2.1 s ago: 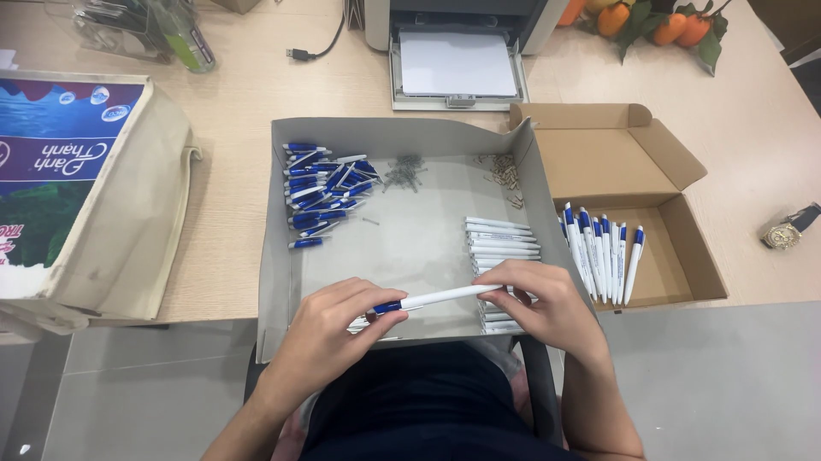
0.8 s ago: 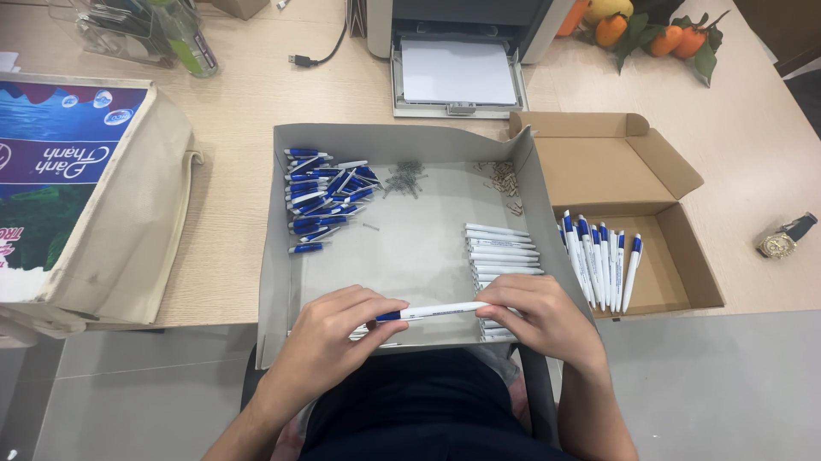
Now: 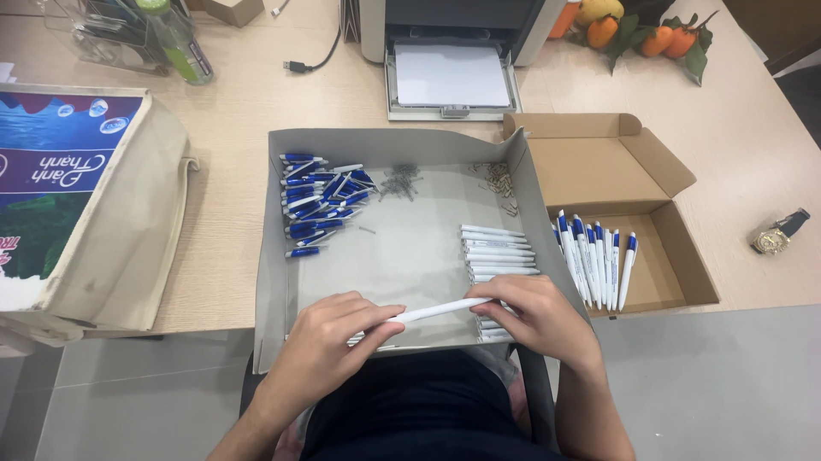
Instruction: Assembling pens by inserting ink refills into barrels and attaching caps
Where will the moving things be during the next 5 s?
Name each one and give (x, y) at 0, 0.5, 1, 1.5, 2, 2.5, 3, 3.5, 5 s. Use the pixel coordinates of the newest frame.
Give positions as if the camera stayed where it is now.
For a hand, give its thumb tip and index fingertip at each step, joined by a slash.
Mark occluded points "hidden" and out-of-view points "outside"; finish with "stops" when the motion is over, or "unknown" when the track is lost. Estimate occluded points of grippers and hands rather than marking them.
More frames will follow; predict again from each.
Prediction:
white pen with blue cap: (428, 311) (423, 320) (430, 314) (426, 316) (429, 315) (474, 323) (589, 229) (571, 249) (572, 261)
left hand: (399, 329)/(403, 312) (401, 334)/(406, 315) (404, 334)/(406, 314) (400, 333)/(407, 307) (403, 334)/(402, 306) (444, 341)/(439, 290) (367, 324)/(363, 301) (338, 337)/(346, 319) (324, 329)/(329, 342)
right hand: (478, 304)/(469, 300) (477, 319)/(483, 323) (472, 324)/(464, 300) (477, 309)/(473, 306) (471, 315)/(469, 308) (498, 323)/(475, 307) (599, 244)/(596, 246) (573, 263)/(571, 267) (597, 262)/(587, 277)

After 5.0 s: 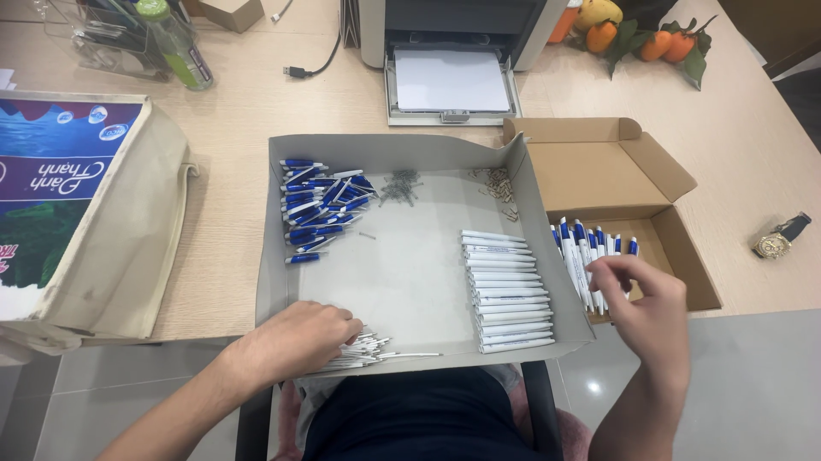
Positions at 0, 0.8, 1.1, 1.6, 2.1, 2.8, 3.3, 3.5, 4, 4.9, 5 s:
thin white ink refill: hidden hidden (401, 333) (444, 313) (478, 299) (481, 297) (480, 297) (478, 295) (484, 292) (459, 273) (460, 272)
small metal spring: (368, 236) (368, 236) (368, 236) (368, 236) (368, 236) hidden hidden hidden (397, 231) (451, 239) (452, 238)
left hand: (325, 334)/(330, 347) (362, 334)/(364, 333) (389, 328)/(387, 325) (434, 311)/(434, 311) (472, 305)/(478, 300) (363, 248)/(374, 239) (354, 234)/(363, 232) (353, 235)/(362, 234) (374, 236)/(385, 235) (437, 229)/(426, 208) (437, 229)/(423, 204)
right hand: (600, 266)/(591, 281) (493, 297)/(481, 301) (491, 296)/(480, 300) (487, 308)/(473, 296) (488, 311)/(484, 312) (493, 308)/(491, 313) (493, 309)/(487, 312) (492, 308)/(486, 313) (495, 303)/(491, 309) (468, 288)/(470, 287) (468, 286)/(470, 285)

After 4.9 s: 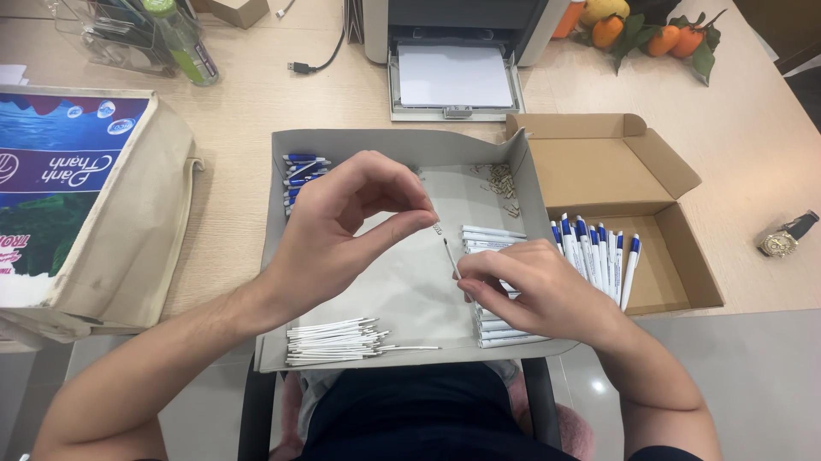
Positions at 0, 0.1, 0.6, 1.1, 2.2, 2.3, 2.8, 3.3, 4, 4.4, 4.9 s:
thin white ink refill: (455, 266) (456, 265) (457, 265) (457, 269) (365, 271) (363, 267) (365, 272) (368, 277) (394, 277) (400, 288) hidden
small metal spring: (436, 228) (437, 228) (441, 229) (454, 259) hidden hidden (390, 272) (391, 273) (417, 275) (423, 287) hidden
white pen barrel: (494, 230) (494, 230) (494, 230) (494, 230) (494, 230) (494, 230) (475, 225) (476, 219) (460, 250) (444, 283) (446, 286)
left hand: (430, 221)/(419, 201) (430, 222)/(417, 197) (433, 224)/(417, 194) (451, 259)/(447, 235) (379, 269)/(387, 270) (371, 267)/(381, 268) (372, 272)/(376, 273) (379, 277)/(379, 277) (399, 278)/(401, 277) (406, 288)/(413, 283) (419, 295)/(420, 291)
right hand: (464, 281)/(465, 280) (464, 279)/(465, 278) (466, 277)/(468, 276) (464, 277)/(464, 273) (485, 232)/(485, 225) (487, 232)/(484, 225) (491, 224)/(484, 222) (486, 223)/(476, 214) (439, 277)/(420, 267) (436, 290)/(424, 291) (435, 297)/(434, 296)

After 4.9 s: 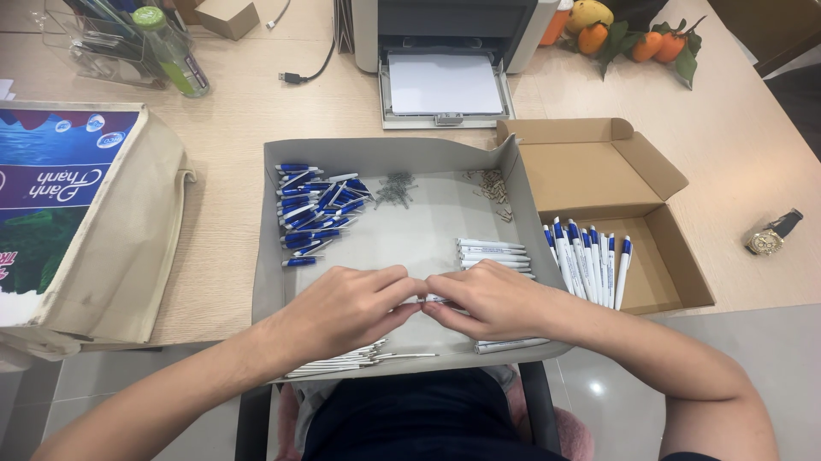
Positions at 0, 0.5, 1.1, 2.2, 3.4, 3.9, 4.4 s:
white pen barrel: (436, 300) (450, 303) (419, 302) hidden hidden hidden (416, 305)
right hand: (429, 305)/(429, 304) (445, 257)/(448, 267) (502, 210)/(493, 207) (505, 214)/(490, 207) (503, 214)/(489, 206) (500, 215)/(488, 208) (468, 221)/(458, 223)

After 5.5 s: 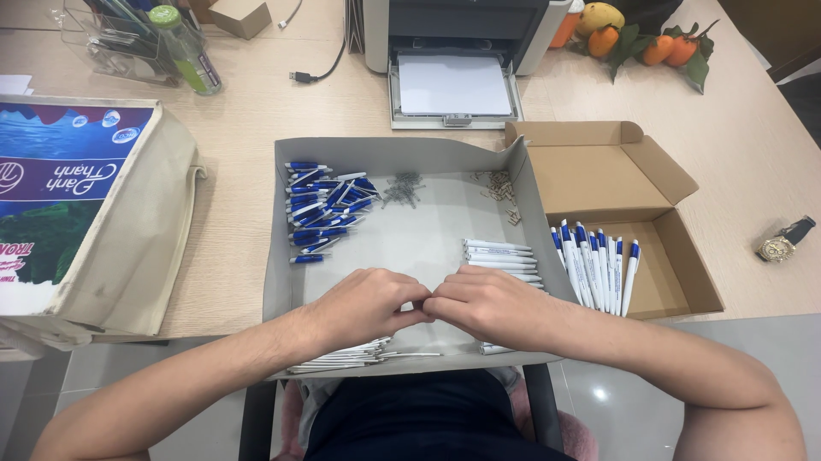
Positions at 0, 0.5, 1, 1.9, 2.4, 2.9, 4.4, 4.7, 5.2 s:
white pen barrel: hidden hidden hidden hidden hidden (448, 312) (441, 348) (445, 342) (444, 337)
small metal ring: hidden hidden hidden hidden hidden (428, 312) (427, 350) (429, 343) hidden
blue pen cap: hidden hidden hidden hidden hidden (360, 239) (408, 354) (408, 347) (423, 342)
left hand: (425, 313)/(419, 316) (426, 313)/(417, 318) (382, 285)/(379, 272) (338, 238)/(348, 220) (335, 233)/(349, 221) (350, 243)/(355, 228) (414, 365)/(423, 338) (417, 357)/(415, 343) (424, 350)/(430, 333)
right hand: (435, 311)/(444, 315) (432, 309)/(441, 316) (429, 312)/(430, 315) (434, 307)/(423, 312) (431, 311)/(425, 313) (431, 317)/(428, 313) (431, 354)/(411, 331) (430, 357)/(413, 313) (431, 348)/(412, 309)

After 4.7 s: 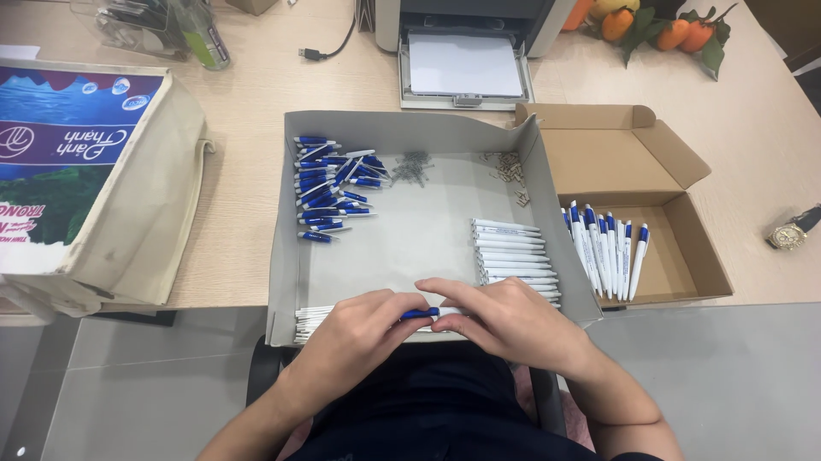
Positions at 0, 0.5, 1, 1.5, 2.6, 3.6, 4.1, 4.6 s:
white pen barrel: (454, 311) (453, 306) (456, 288) (457, 285) (463, 286) stops
blue pen cap: (418, 314) (433, 309) (401, 293) stops
left hand: (427, 323)/(425, 310) (434, 317)/(440, 300) (413, 302)/(413, 284) (407, 299)/(415, 287) (410, 306)/(422, 282) (414, 307)/(421, 288) (416, 305)/(420, 286) (412, 301)/(420, 280)
right hand: (439, 326)/(422, 282) (440, 317)/(422, 279) (474, 308)/(464, 271) (500, 288)/(493, 277) (502, 290)/(493, 275) (502, 286)/(503, 304) (508, 283)/(511, 311) (499, 292)/(488, 277)

